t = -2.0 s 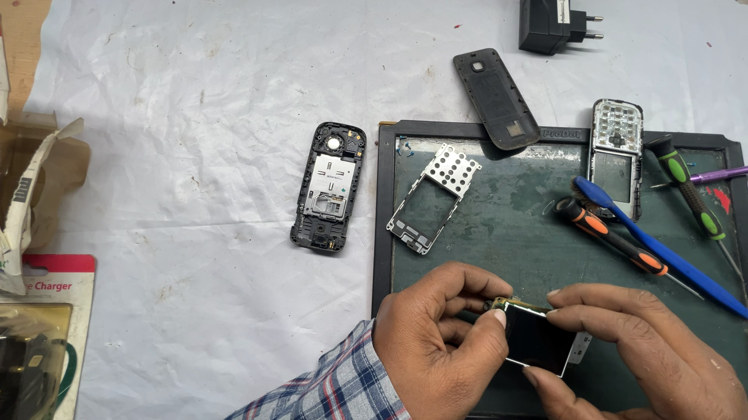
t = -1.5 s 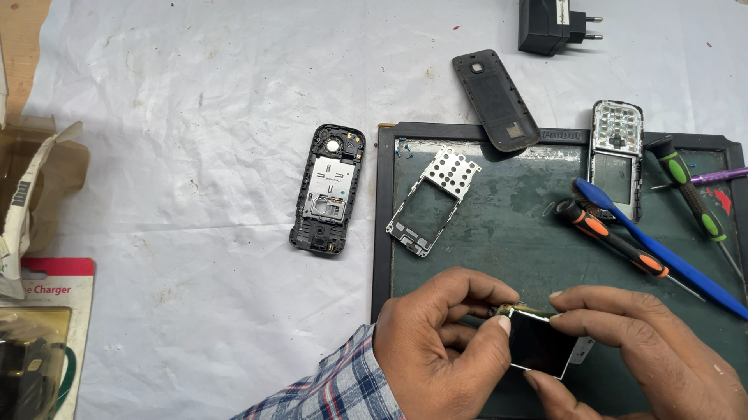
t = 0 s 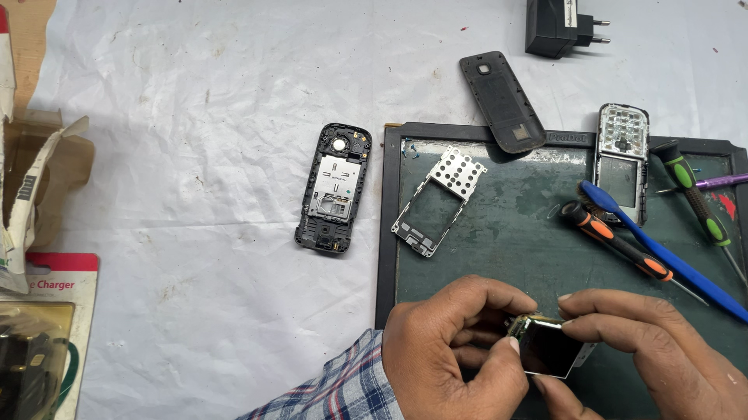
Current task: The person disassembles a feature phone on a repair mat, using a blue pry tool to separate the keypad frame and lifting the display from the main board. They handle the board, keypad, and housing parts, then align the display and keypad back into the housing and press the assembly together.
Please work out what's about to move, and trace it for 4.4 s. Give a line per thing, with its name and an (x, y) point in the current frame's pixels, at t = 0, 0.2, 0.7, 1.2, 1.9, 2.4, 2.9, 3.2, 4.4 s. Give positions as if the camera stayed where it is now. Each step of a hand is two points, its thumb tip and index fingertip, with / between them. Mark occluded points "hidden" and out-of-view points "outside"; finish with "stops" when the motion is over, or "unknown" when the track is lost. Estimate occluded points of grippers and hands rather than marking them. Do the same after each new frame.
green phone circuit board with display: (554, 348) (554, 348) (555, 351) (568, 347) (571, 358) (594, 354) (608, 366) (596, 371) (538, 346)
left hand: (509, 350)/(525, 310) (515, 354)/(524, 311) (513, 343)/(524, 318) (519, 331)/(531, 314) (521, 318)/(530, 293) (536, 350)/(546, 319) (544, 363)/(551, 331) (537, 349)/(549, 323) (428, 284)/(475, 257)
right hand: (544, 375)/(573, 320) (545, 378)/(572, 322) (542, 380)/(570, 323) (551, 382)/(569, 311) (574, 358)/(561, 327) (581, 366)/(577, 317) (599, 387)/(592, 341) (620, 332)/(590, 317) (477, 270)/(423, 215)

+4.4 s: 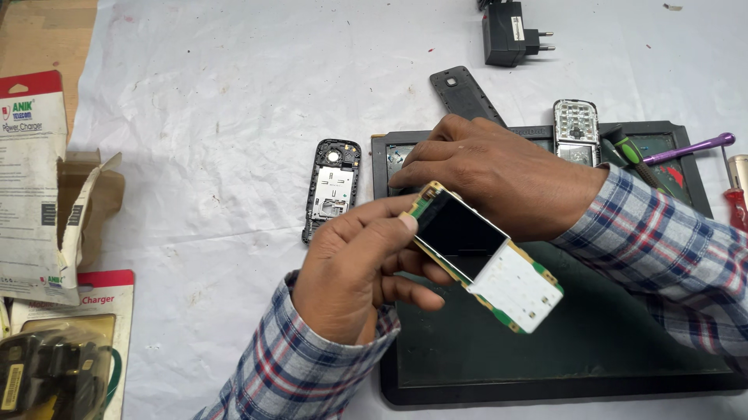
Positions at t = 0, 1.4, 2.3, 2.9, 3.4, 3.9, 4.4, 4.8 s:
green phone circuit board with display: (485, 257) (520, 277) (516, 274) (521, 279) (516, 278) stops
perforated metal keypad and display frame: hidden (543, 234) (543, 248) (520, 282) (518, 282) (519, 247) (531, 247) (530, 248)
left hand: (403, 219)/(439, 205) (465, 254)/(485, 251) (461, 250)/(486, 249) (455, 250)/(490, 255) (452, 249)/(487, 251) (442, 234)/(482, 241) (481, 283)/(480, 240) (483, 282)/(479, 240)
right hand: (449, 225)/(402, 185) (554, 268)/(567, 199) (554, 277)/(570, 203) (529, 313)/(543, 229) (530, 308)/(547, 226) (559, 284)/(545, 226) (573, 271)/(544, 227) (568, 271)/(543, 228)

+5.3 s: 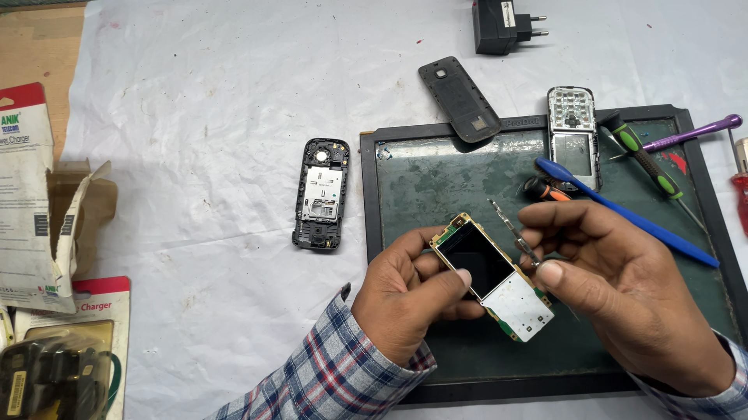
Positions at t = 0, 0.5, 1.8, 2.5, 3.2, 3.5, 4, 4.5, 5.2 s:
green phone circuit board with display: (492, 278) (496, 274) (498, 274) (498, 281) (508, 283) (507, 278) (487, 267) (511, 278) (510, 267)
perforated metal keypad and display frame: (521, 243) (508, 275) (505, 275) (502, 284) (512, 282) (509, 278) (489, 267) (511, 270) hidden
left hand: (460, 272)/(464, 238) (436, 242)/(466, 247) (447, 251)/(466, 248) (452, 253)/(468, 249) (476, 260)/(487, 249) (469, 256)/(482, 248) (437, 243)/(442, 219) (496, 288)/(493, 262) (476, 264)/(472, 257)
right hand: (547, 270)/(528, 218) (503, 303)/(528, 220) (500, 301)/(502, 253) (527, 274)/(510, 256) (528, 291)/(526, 279) (531, 297)/(523, 286) (506, 323)/(512, 265) (532, 292)/(533, 264) (544, 268)/(533, 243)

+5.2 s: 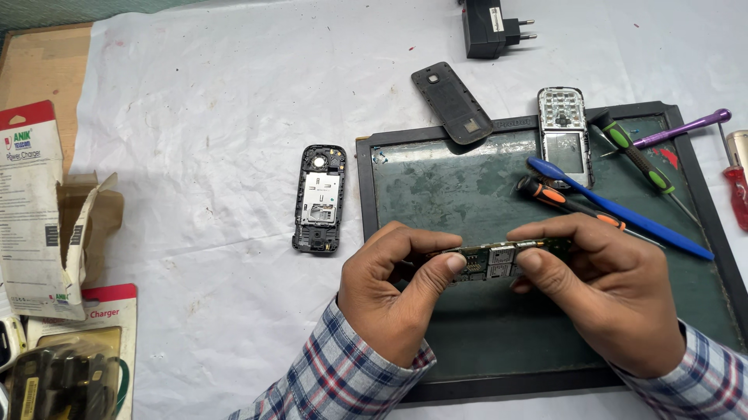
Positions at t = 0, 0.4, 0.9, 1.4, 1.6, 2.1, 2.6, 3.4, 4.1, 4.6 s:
green phone circuit board with display: (496, 260) (488, 262) (486, 268) (483, 276) (484, 277) (485, 285) (487, 282) (483, 283) (475, 277) (477, 270)
left hand: (460, 258)/(458, 252) (453, 255)/(455, 253) (452, 263)/(451, 250) (440, 289)/(437, 253) (440, 285)/(437, 249) (440, 295)/(438, 260) (440, 287)/(438, 253) (437, 289)/(434, 255) (430, 297)/(430, 254) (433, 284)/(433, 245)
right hand: (529, 262)/(519, 237) (521, 272)/(510, 224) (532, 270)/(510, 238) (535, 270)/(507, 246) (536, 272)/(508, 248) (537, 282)/(513, 259) (539, 279)/(514, 254) (534, 279)/(510, 254) (528, 272)/(504, 248) (530, 266)/(504, 245)

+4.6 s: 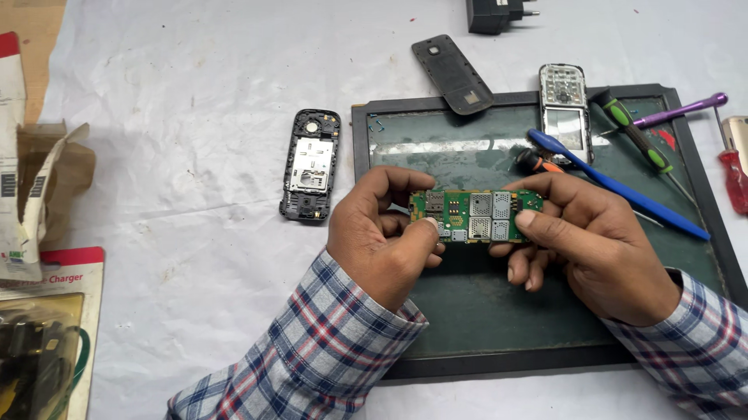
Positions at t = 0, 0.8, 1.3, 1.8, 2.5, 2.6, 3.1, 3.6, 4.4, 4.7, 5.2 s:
green phone circuit board with display: (476, 217) (481, 212) (477, 218) (481, 216) (492, 215) (495, 214) (495, 219) (492, 209) (487, 199) (487, 193) (361, 112)
left hand: (429, 226)/(429, 187) (434, 221)/(435, 182) (432, 228)/(431, 190) (439, 223)/(435, 185) (466, 247)/(455, 178) (469, 248)/(457, 181) (470, 251)/(463, 175) (469, 237)/(461, 165) (457, 235)/(445, 155) (469, 220)/(445, 144) (309, 77)/(336, 43)
right hand: (533, 213)/(503, 197) (537, 208)/(506, 193) (535, 215)/(509, 196) (538, 214)/(512, 196) (552, 211)/(520, 182) (552, 219)/(521, 183) (530, 252)/(508, 187) (526, 243)/(507, 185) (529, 236)/(511, 172) (528, 235)/(507, 172) (584, 180)/(553, 139)

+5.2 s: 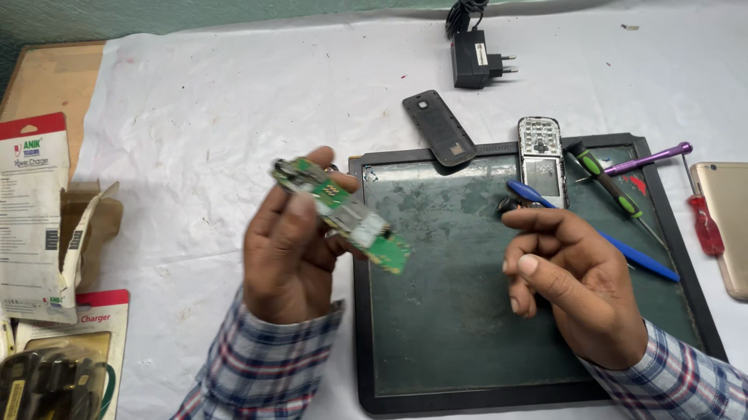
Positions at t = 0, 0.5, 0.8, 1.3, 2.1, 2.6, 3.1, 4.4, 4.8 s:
green phone circuit board with display: (342, 215) (226, 185) (221, 194) (200, 208) (236, 216) (394, 266) (438, 285) (436, 288) (443, 285)
black phone inner housing with silver plate: (313, 214) (313, 214) (313, 214) (319, 197) (360, 238) (456, 261) (452, 265) (540, 272) (512, 273)
left hand: (299, 199)/(323, 156) (153, 155)/(220, 117) (144, 164)/(215, 118) (125, 168)/(202, 126) (173, 177)/(245, 137) (360, 245)/(388, 197) (403, 280)/(422, 217) (410, 275)/(429, 222) (420, 278)/(435, 219)
right hand: (531, 260)/(509, 219) (531, 237)/(519, 207) (514, 219)/(503, 199) (275, 286)/(263, 246) (367, 310)/(360, 289) (490, 350)/(476, 321) (465, 354)/(509, 278) (550, 323)/(588, 240) (526, 325)/(544, 250)

